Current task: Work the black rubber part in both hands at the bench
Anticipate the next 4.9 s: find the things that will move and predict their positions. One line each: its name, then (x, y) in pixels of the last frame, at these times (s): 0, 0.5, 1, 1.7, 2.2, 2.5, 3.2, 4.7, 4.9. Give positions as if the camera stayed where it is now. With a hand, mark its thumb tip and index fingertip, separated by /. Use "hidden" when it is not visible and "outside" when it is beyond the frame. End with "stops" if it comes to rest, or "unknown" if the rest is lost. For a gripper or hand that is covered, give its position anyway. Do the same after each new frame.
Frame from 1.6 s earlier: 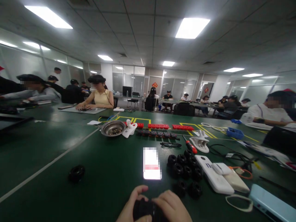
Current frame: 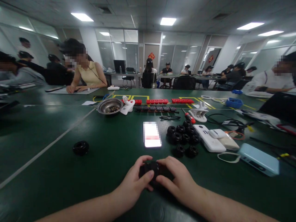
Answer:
black cylindrical connector: (154, 172) (154, 173) (152, 173) (157, 174) (159, 169) (161, 168) (158, 170) (156, 169) (161, 171)
black ring-shaped cap: (81, 148) (81, 148) (81, 148) (81, 148) (86, 131) (89, 125) stops
left hand: (154, 169)/(152, 161) (156, 170)/(155, 163) (154, 167)/(154, 164) (138, 168)/(133, 144) (88, 135)/(85, 126) (92, 127)/(88, 119) (152, 153)/(158, 162) (152, 157)/(157, 163) (156, 163)/(155, 162)
right hand: (157, 176)/(157, 168) (158, 181)/(156, 168) (157, 183)/(156, 166) (158, 180)/(157, 170) (158, 175)/(159, 169) (158, 173)/(159, 167) (156, 181)/(154, 158) (163, 178)/(158, 168) (166, 176)/(162, 160)

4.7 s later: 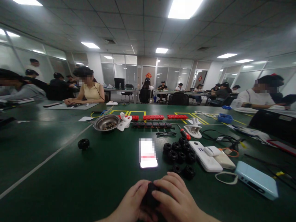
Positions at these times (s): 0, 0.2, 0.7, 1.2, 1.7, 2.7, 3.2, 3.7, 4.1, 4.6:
left hand: (147, 180)/(153, 187) (151, 188)/(150, 187) (153, 190)/(149, 183) (154, 189)/(151, 183) (153, 188)/(150, 180) (150, 183)/(149, 180) (150, 183)/(151, 180) (150, 183)/(150, 180) (153, 188)/(149, 181) (151, 186)/(149, 184)
right hand: (158, 207)/(152, 194) (161, 204)/(157, 184) (159, 201)/(158, 189) (156, 206)/(155, 194) (155, 209)/(153, 190) (156, 206)/(154, 186) (159, 209)/(156, 190) (158, 207)/(156, 179) (160, 206)/(153, 188) (158, 210)/(155, 186)

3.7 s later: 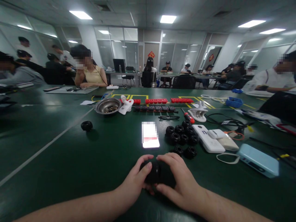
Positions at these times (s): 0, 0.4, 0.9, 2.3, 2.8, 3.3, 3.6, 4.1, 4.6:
left hand: (152, 161)/(152, 159) (155, 166)/(151, 159) (153, 164)/(151, 161) (156, 171)/(152, 160) (156, 173)/(152, 158) (156, 169)/(151, 158) (155, 168)/(152, 160) (157, 173)/(153, 159) (156, 167)/(153, 159)
right hand: (160, 181)/(158, 158) (161, 180)/(155, 165) (160, 184)/(156, 164) (157, 186)/(159, 165) (156, 184)/(157, 168) (157, 186)/(155, 167) (155, 189)/(156, 166) (155, 186)/(155, 169) (154, 192)/(155, 169)

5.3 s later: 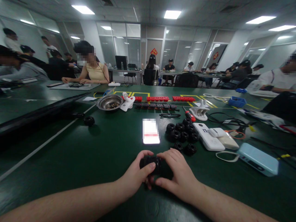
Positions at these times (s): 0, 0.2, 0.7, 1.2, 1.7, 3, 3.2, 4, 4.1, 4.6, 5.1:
left hand: (156, 163)/(152, 156) (157, 164)/(152, 153) (154, 157)/(152, 155) (155, 157)/(154, 157) (155, 158)/(153, 155) (156, 160)/(155, 159) (158, 167)/(154, 154) (157, 165)/(152, 152) (157, 161)/(153, 154) (157, 162)/(154, 156) (155, 158)/(152, 154)

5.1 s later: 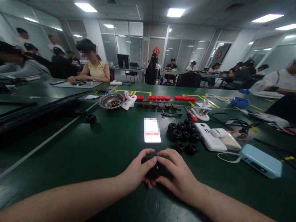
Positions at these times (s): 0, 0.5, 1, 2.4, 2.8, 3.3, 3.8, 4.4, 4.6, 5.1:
left hand: (156, 157)/(153, 152) (156, 160)/(154, 153) (157, 163)/(154, 152) (158, 166)/(155, 151) (159, 171)/(154, 150) (160, 168)/(155, 150) (160, 168)/(155, 151) (158, 160)/(156, 156) (159, 171)/(155, 152) (160, 168)/(155, 152)

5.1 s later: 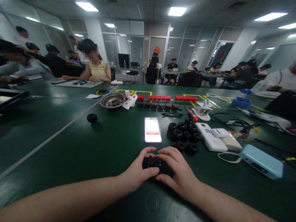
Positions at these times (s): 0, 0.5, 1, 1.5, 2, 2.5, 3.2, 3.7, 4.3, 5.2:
left hand: (160, 167)/(156, 151) (160, 164)/(157, 153) (158, 163)/(154, 150) (159, 162)/(156, 151) (159, 167)/(157, 150) (157, 161)/(155, 151) (158, 163)/(154, 151) (157, 163)/(153, 150) (156, 156)/(153, 150) (157, 158)/(155, 151)

